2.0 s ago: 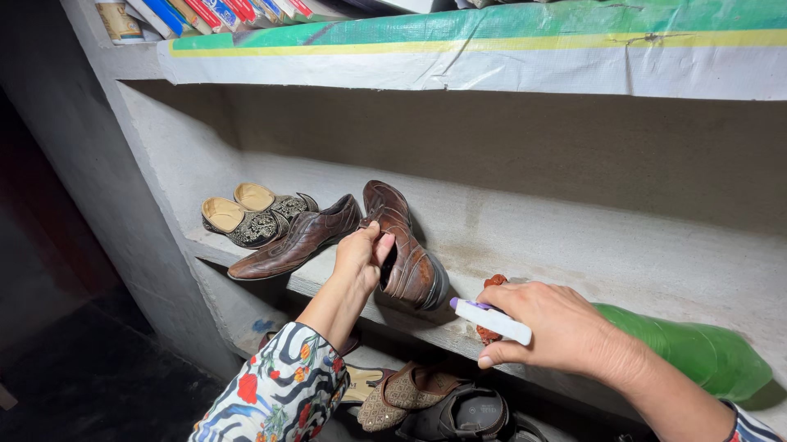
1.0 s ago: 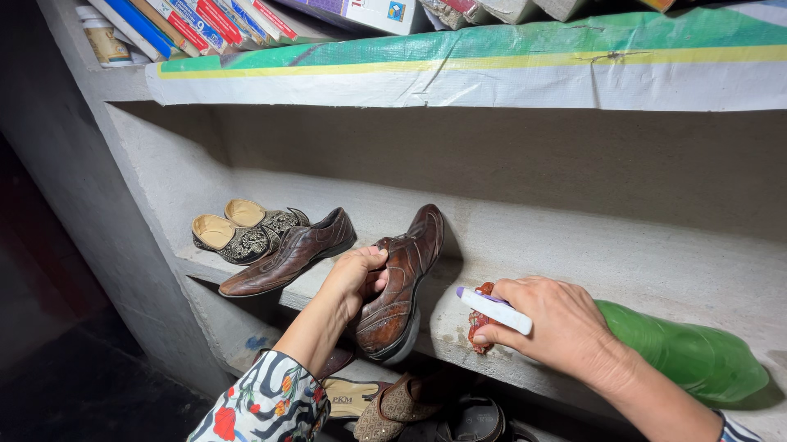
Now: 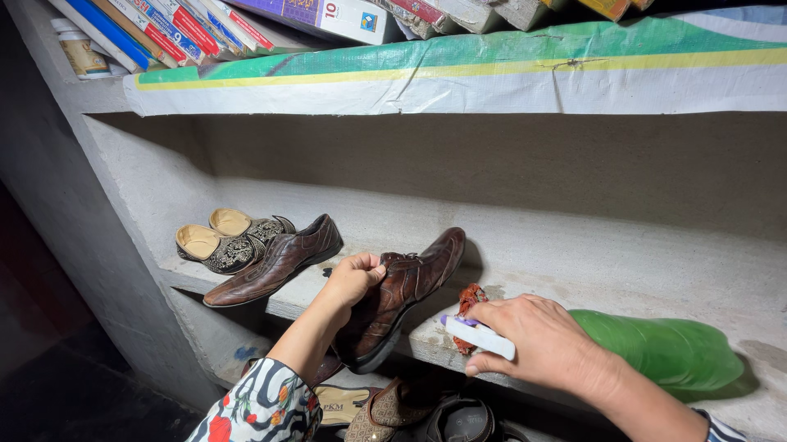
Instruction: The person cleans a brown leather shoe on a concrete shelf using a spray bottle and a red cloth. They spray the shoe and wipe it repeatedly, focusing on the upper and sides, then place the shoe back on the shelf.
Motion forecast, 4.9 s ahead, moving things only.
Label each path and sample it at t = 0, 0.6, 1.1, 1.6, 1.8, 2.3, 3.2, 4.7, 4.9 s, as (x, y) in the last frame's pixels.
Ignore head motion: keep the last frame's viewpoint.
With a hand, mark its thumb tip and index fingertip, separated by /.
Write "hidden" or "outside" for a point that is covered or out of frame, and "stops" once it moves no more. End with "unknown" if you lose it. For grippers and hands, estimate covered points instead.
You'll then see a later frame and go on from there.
brown leather shoe: (403, 290) (405, 283) (370, 290) (360, 289) (359, 289) (351, 288) stops
green spray bottle: (630, 346) (646, 339) (673, 332) (651, 332) stops
red cloth: (469, 314) (469, 314) (469, 314) (446, 322) (439, 317) (432, 280) (372, 288) (404, 321) (395, 314)
left hand: (383, 269)/(388, 272) (366, 251)/(370, 247) (340, 275)/(346, 265) (349, 263)/(350, 247) stops
right hand: (462, 376)/(468, 323) (476, 348)/(485, 303) (521, 327)/(535, 280) (452, 324)/(455, 300) (444, 327)/(452, 302) (453, 291)/(459, 281) (382, 313)/(396, 293) (421, 325)/(432, 315) (410, 315)/(426, 312)

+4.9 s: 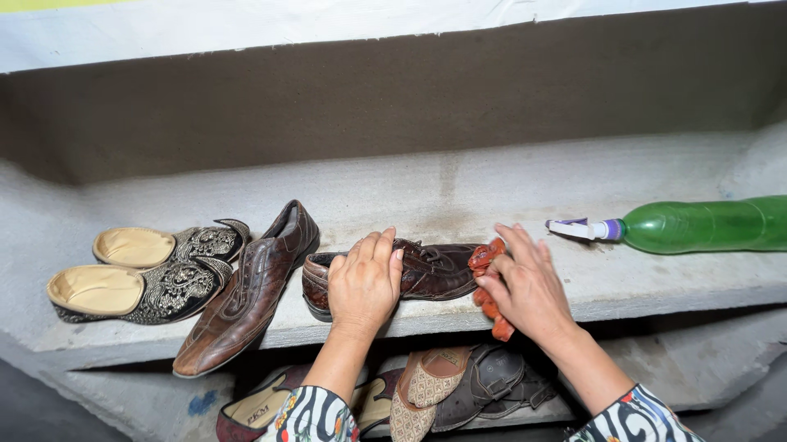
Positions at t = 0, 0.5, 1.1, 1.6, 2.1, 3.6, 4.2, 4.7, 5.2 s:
brown leather shoe: (408, 273) (417, 272) (411, 272) (412, 268) (416, 273) (431, 266) (430, 267) (412, 266) (410, 257)
red cloth: (488, 285) (457, 267) (417, 251) (419, 292) (451, 268) (484, 251) (463, 222) (459, 219) (398, 242)
left hand: (399, 250)/(389, 228) (401, 249)/(393, 227) (406, 253)/(392, 226) (403, 256)/(391, 227) (403, 256)/(388, 226) (392, 240)/(386, 255) (406, 360)/(343, 246) (397, 348)/(336, 255) (388, 344)/(339, 261)
right hand: (483, 280)/(496, 271) (455, 305)/(459, 263) (411, 311)/(417, 247) (427, 306)/(411, 266) (470, 291)/(449, 268) (489, 248)/(478, 222) (459, 253)/(461, 208) (449, 246)/(465, 207) (372, 306)/(389, 254)

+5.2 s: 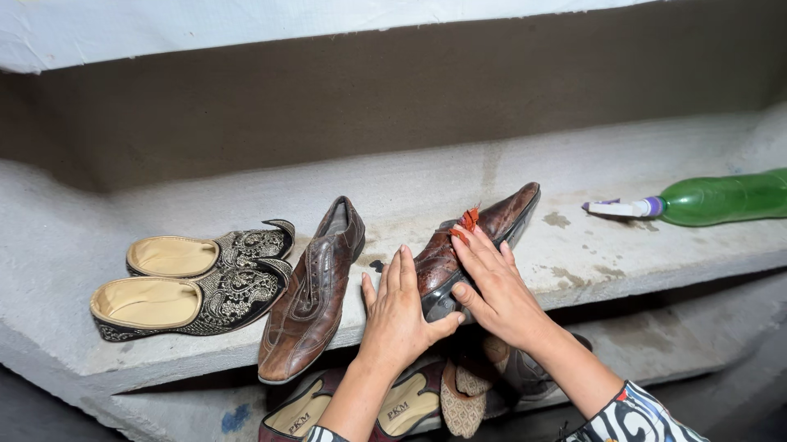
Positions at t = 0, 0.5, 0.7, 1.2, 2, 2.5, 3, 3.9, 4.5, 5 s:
brown leather shoe: (473, 239) (481, 242) (475, 251) (472, 248) (476, 248) (478, 244) (477, 245) (479, 259) (480, 254) (472, 249)
red cloth: (466, 225) (452, 252) (498, 235) (476, 245) (480, 261) (434, 289) (461, 270) (482, 224) (505, 263) (484, 239)
left hand: (461, 324)/(400, 249) (460, 330)/(411, 247) (458, 328)/(408, 249) (459, 328)/(413, 247) (457, 328)/(415, 248) (449, 325)/(415, 247) (451, 332)/(416, 250) (461, 337)/(431, 255) (454, 329)/(421, 250) (454, 324)/(412, 252)
right hand: (453, 286)/(455, 237) (491, 288)/(448, 275) (529, 271)/(495, 247) (483, 266)/(472, 248) (491, 278)/(474, 268) (450, 323)/(431, 311) (457, 300)/(437, 283) (506, 255)/(473, 231) (523, 259)/(498, 224) (492, 291)/(472, 254)

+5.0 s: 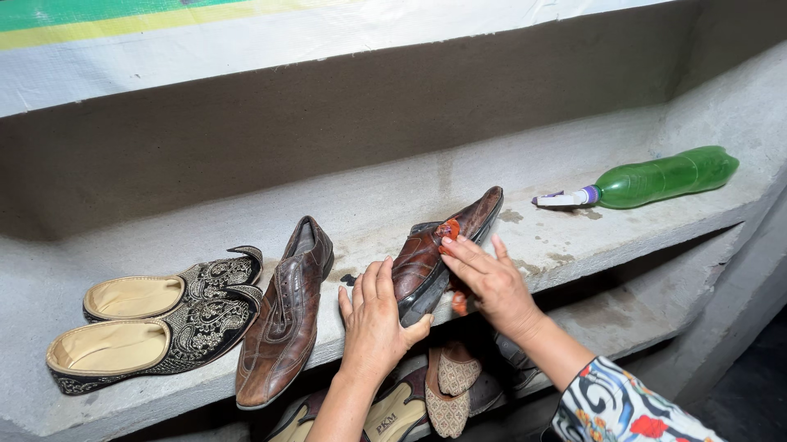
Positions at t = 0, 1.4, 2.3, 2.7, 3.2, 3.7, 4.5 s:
brown leather shoe: (439, 250) (453, 245) (468, 232) (458, 230) (455, 227) (456, 233) (453, 245)
red cloth: (449, 239) (497, 235) (514, 186) (493, 212) (459, 207) (493, 210) (503, 210)
left hand: (430, 323)/(383, 259) (424, 319)/(385, 251) (447, 250)/(410, 219) (448, 248)/(412, 217) (440, 247)/(409, 216) (443, 252)/(410, 219) (435, 243)/(417, 209)
right hand: (462, 288)/(439, 255) (513, 216)/(485, 198) (531, 186)/(522, 182) (514, 228)/(498, 208) (467, 245)/(444, 224) (525, 227)/(497, 213) (521, 229)/(505, 217)

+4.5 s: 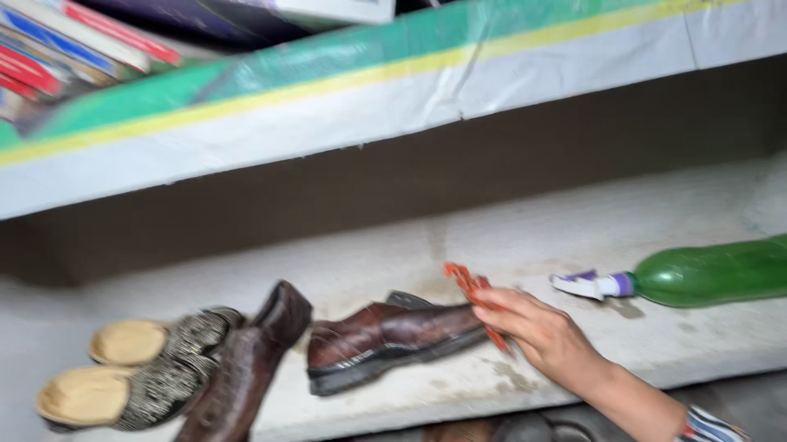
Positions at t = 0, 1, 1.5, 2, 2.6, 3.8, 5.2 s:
brown leather shoe: (396, 336) (398, 330) (401, 338) (393, 337) (378, 340) (379, 339) (392, 333)
red cloth: (475, 298) (419, 299) (428, 302) (438, 314) (394, 310) (432, 333) (373, 337)
left hand: (376, 331)/(359, 288) (413, 358)/(362, 298) (411, 366)/(365, 309) (406, 366)/(364, 313) (396, 363)/(355, 310) (395, 365)/(353, 311) (389, 368)/(354, 314)
right hand: (495, 325)/(472, 309) (444, 322)/(414, 316) (456, 344)/(431, 328) (479, 338)/(446, 306) (441, 350)/(404, 328) (451, 338)/(435, 326) (409, 387)/(382, 374)

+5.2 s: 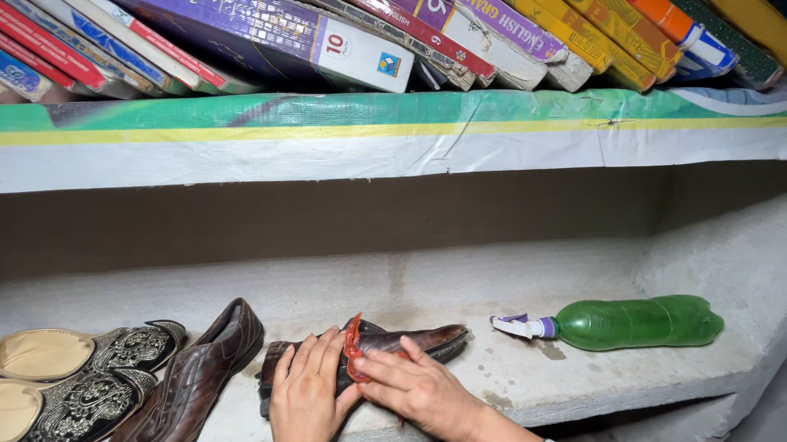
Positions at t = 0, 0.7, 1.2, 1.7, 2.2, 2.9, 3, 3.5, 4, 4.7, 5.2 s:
brown leather shoe: (371, 347) (363, 351) (359, 357) (368, 354) (370, 354) (366, 355) (366, 353) (361, 352) (365, 352) (357, 355) (361, 361)
red cloth: (354, 350) (392, 346) (368, 338) (414, 336) (470, 326) (427, 354) (417, 356) (380, 365) (415, 355) (374, 371) (460, 349)
right hand: (386, 396)/(362, 384) (418, 363)/(381, 346) (400, 384)/(369, 356) (451, 354)/(415, 346) (505, 327)/(483, 328) (430, 347)/(414, 338) (418, 350)/(406, 338) (383, 361)/(382, 349) (417, 350)/(415, 339) (378, 355)/(371, 366) (460, 334)/(453, 328)

